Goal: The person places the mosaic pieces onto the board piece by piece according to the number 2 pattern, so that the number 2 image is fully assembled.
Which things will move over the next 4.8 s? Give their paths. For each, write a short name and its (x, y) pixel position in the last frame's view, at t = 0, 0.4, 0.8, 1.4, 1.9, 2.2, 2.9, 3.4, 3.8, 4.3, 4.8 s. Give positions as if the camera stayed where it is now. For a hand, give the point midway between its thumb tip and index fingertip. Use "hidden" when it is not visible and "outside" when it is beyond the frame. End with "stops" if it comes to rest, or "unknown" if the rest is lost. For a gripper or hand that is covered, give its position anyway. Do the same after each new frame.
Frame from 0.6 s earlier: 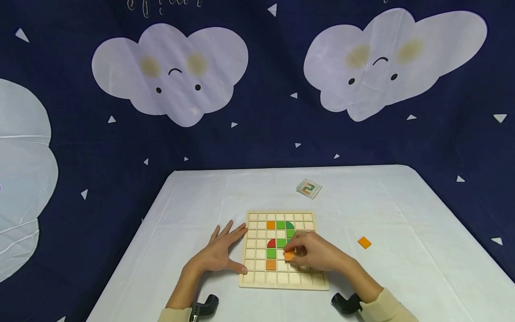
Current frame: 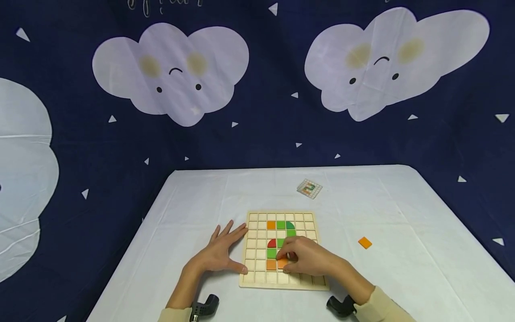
orange square mosaic tile: (365, 242) (365, 242) (365, 242) (365, 242) (365, 243) (365, 243) (365, 243) (365, 243) (366, 243) (361, 245) (346, 244)
right hand: (280, 267) (280, 269) (288, 263) (316, 246) (337, 240) (347, 240) (366, 243) (364, 243) (365, 242) (359, 245) (346, 245)

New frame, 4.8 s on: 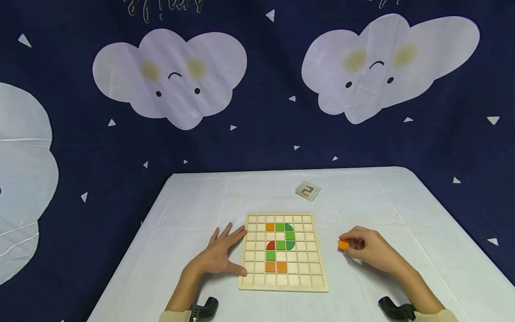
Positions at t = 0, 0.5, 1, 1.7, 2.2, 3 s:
orange square mosaic tile: (344, 245) (329, 246) (316, 250) (299, 258) (295, 265) (293, 267)
right hand: (344, 246) (328, 248) (315, 251) (298, 260) (293, 267) (291, 269)

